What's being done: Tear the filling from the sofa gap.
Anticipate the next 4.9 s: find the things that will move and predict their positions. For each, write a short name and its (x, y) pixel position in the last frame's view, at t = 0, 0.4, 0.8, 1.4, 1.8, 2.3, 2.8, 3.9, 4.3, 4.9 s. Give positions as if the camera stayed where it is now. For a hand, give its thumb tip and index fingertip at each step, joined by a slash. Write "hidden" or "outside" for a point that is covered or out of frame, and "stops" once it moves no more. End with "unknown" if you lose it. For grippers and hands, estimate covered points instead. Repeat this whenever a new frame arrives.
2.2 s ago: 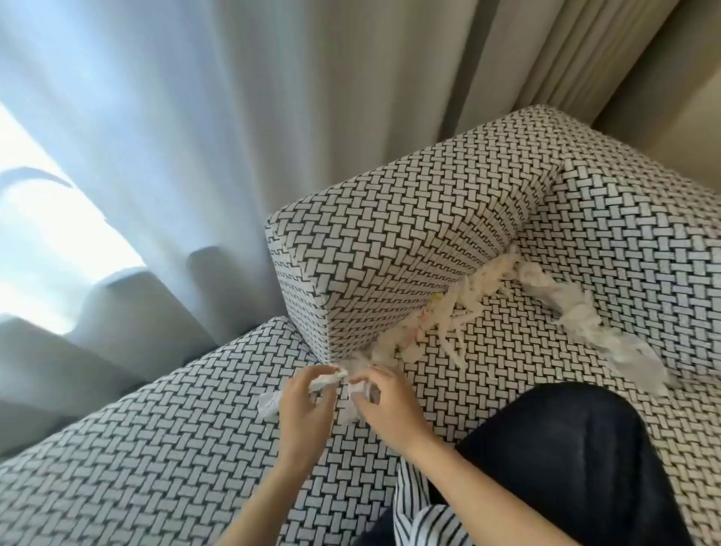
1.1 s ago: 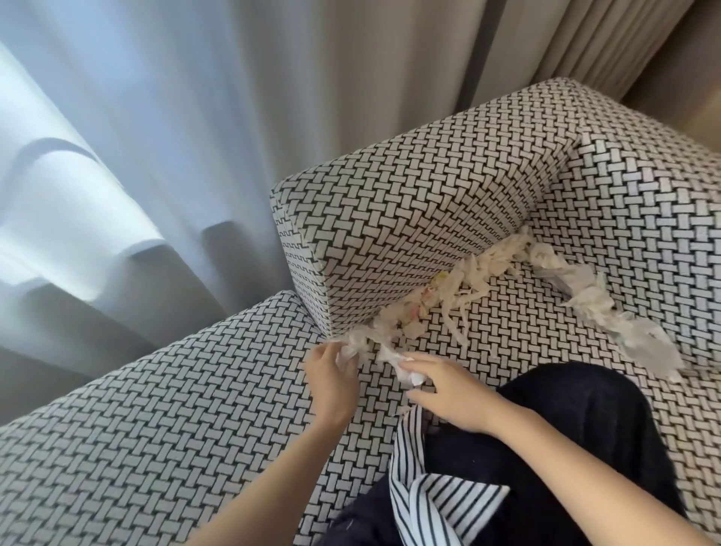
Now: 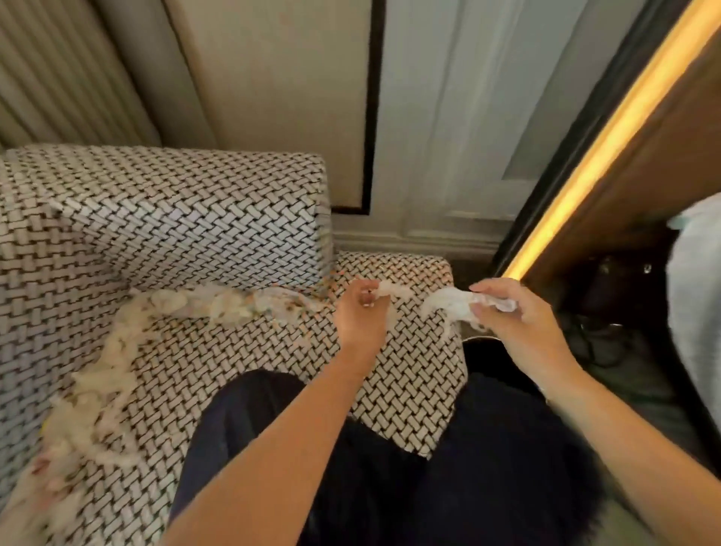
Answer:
twisted white tissue piece: (460, 304) (554, 336) (548, 380) (504, 336) (530, 350) hidden hidden hidden hidden hidden
small white tissue scrap: (392, 293) (489, 326) hidden hidden hidden hidden hidden hidden hidden hidden
left hand: (386, 294)/(381, 282) (496, 336)/(486, 317) (494, 332)/(493, 319) (442, 310)/(445, 297) (454, 311)/(458, 299) (410, 300)/(420, 288) outside/(19, 426) outside outside outside
right hand: (469, 300)/(468, 290) (565, 340)/(565, 332) (547, 352)/(545, 346) (506, 307)/(505, 295) (535, 289)/(535, 297) (487, 289)/(478, 287) (94, 425)/(92, 418) outside outside outside

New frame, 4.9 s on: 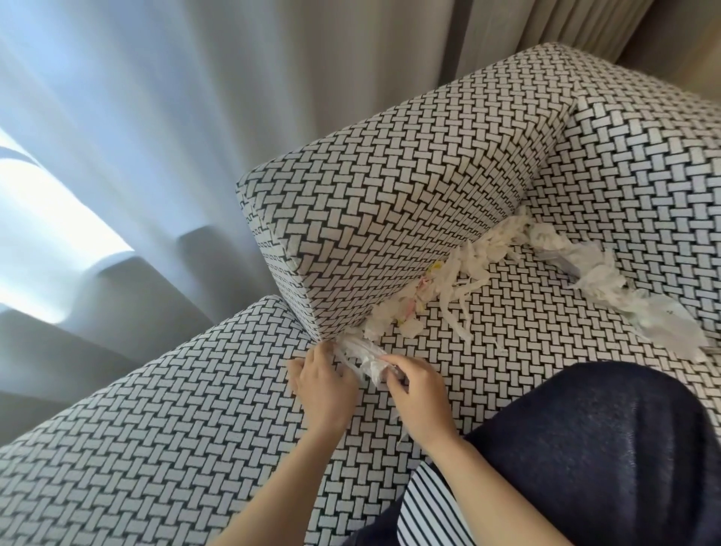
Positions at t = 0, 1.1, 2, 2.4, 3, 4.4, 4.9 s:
crumpled white tissue ball: (374, 365) (393, 364) (435, 351) (571, 329) outside hidden hidden
ragged white tissue clump: hidden (374, 344) (393, 356) (479, 324) outside hidden hidden
left hand: (338, 362)/(330, 338) (367, 362)/(358, 337) (399, 370)/(388, 339) (471, 333)/(477, 308) outside outside outside
right hand: (386, 368)/(379, 353) (395, 366)/(385, 354) (439, 345)/(440, 336) (583, 325)/(588, 313) outside outside outside

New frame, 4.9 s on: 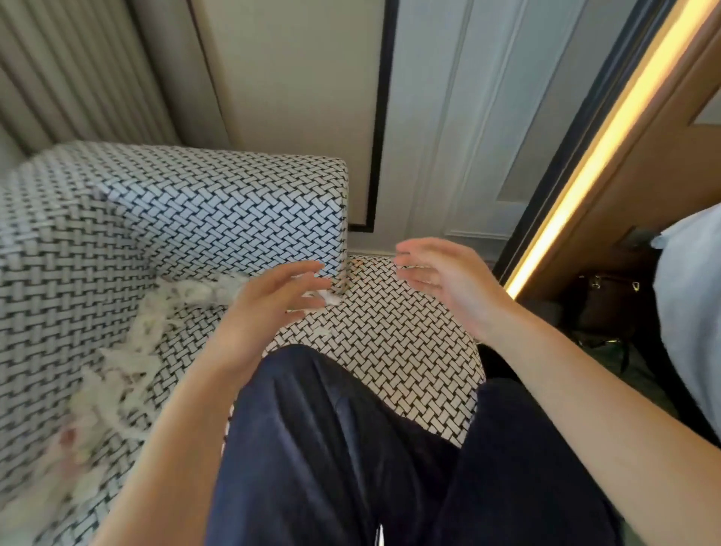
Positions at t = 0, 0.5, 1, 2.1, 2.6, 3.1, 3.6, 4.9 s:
small white tissue wad: outside outside outside (101, 458) (103, 459) (110, 450) stops
large white tissue bunch: hidden (20, 502) (20, 502) (25, 510) (40, 498) (57, 484) (42, 486) (67, 494)
left hand: (312, 275)/(328, 268) outside/(15, 510) outside (67, 515)/(44, 519) (68, 507)/(44, 513) (86, 502)/(39, 514) (66, 502)/(36, 509) (49, 526)/(27, 535)
right hand: (408, 249)/(392, 247) (89, 452)/(81, 452) outside (126, 452)/(108, 447) (124, 452)/(108, 448) (127, 444)/(114, 436) (131, 444)/(117, 435) (128, 449)/(118, 443)

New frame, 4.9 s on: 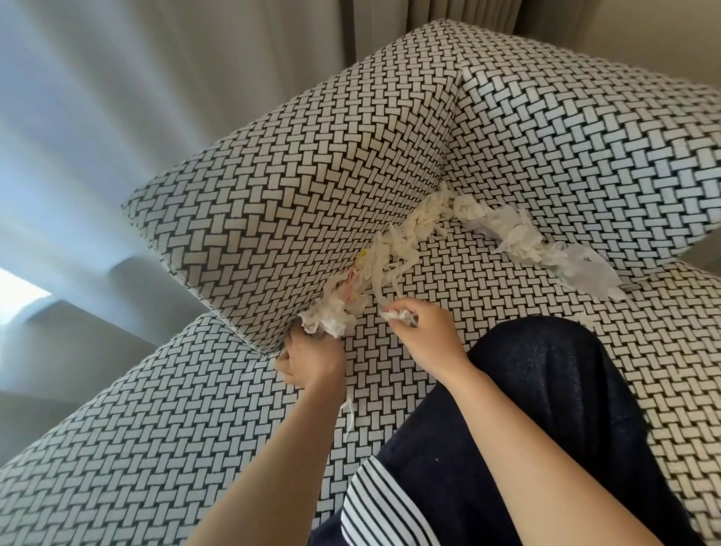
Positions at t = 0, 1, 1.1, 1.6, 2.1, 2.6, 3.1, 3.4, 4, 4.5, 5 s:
small white tissue wad: (400, 316) (401, 321) (401, 321) (402, 319) (401, 321) (401, 316) (423, 295) (577, 274) outside hidden hidden
white tissue strip: (321, 319) (313, 322) (310, 323) (319, 320) (351, 310) (352, 304) (387, 311) (509, 265) outside hidden hidden
large white tissue bunch: (338, 317) (333, 324) (335, 325) (350, 337) (365, 336) stops
left hand: (321, 330)/(306, 325) (301, 341)/(307, 342) (301, 341)/(309, 343) (318, 333)/(315, 330) (338, 319)/(318, 302) (343, 321)/(331, 299) (356, 300)/(357, 299) (478, 259)/(477, 254) outside outside outside
right hand: (389, 316)/(382, 306) (391, 320)/(384, 309) (391, 320)/(384, 309) (390, 318)/(382, 310) (391, 319)/(382, 311) (393, 316)/(384, 303) (411, 298)/(418, 286) (566, 277)/(564, 257) outside outside outside

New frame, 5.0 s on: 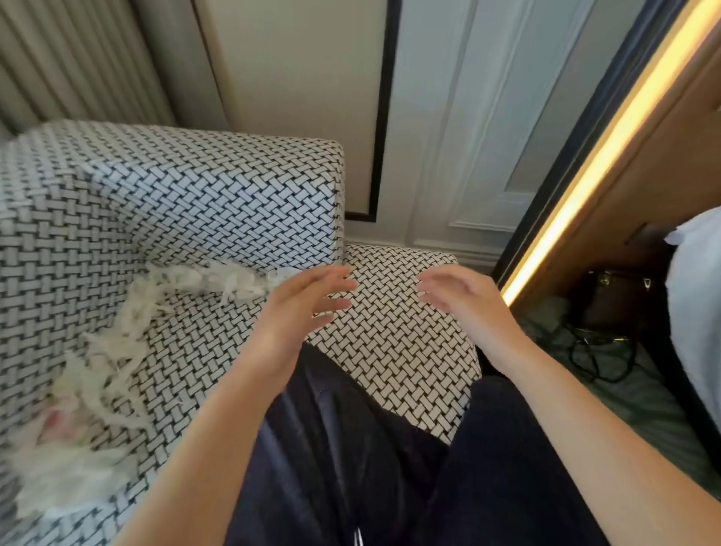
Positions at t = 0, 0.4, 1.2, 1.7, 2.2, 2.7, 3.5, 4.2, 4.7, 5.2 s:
large white tissue bunch: (70, 477) (70, 477) (70, 477) (86, 413) (83, 407) (163, 332) (504, 329) (531, 349) hidden hidden
left hand: (336, 274)/(351, 268) (17, 403)/(47, 385) outside/(24, 533) (5, 520)/(13, 499) (51, 414)/(46, 384) (138, 320)/(148, 310) (466, 318)/(459, 312) (493, 318)/(485, 319) (424, 266)/(429, 269) (54, 330)/(86, 316)
right hand: (419, 278)/(412, 272) (149, 379)/(139, 378) (90, 523)/(69, 476) (106, 416)/(118, 412) (115, 394)/(121, 383) (170, 346)/(163, 333) (541, 332)/(534, 326) (561, 339)/(541, 352) (508, 281)/(496, 282) (171, 301)/(161, 300)

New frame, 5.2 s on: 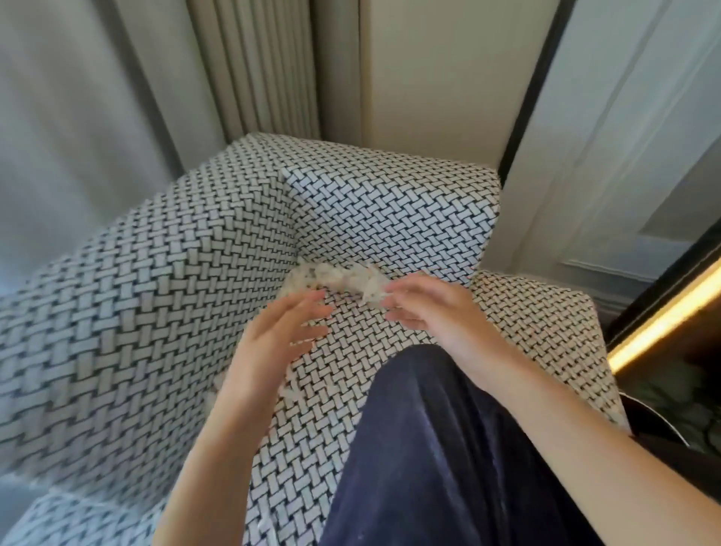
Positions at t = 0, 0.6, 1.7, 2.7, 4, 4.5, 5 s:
shredded white tissue clump: (219, 413) (219, 413) (238, 401) (243, 410) (241, 413) (248, 381) (262, 376)
left hand: (313, 300)/(328, 293) (225, 440)/(196, 426) (243, 412)/(220, 400) (201, 441)/(217, 416) (251, 446)/(221, 413) (268, 379)/(235, 386) (269, 377)/(251, 374)
right hand: (391, 292)/(379, 290) (230, 470)/(212, 439) (252, 425)/(245, 397) (253, 430)/(248, 407) (265, 414)/(257, 394) (279, 386)/(270, 381) (284, 383)/(267, 380)

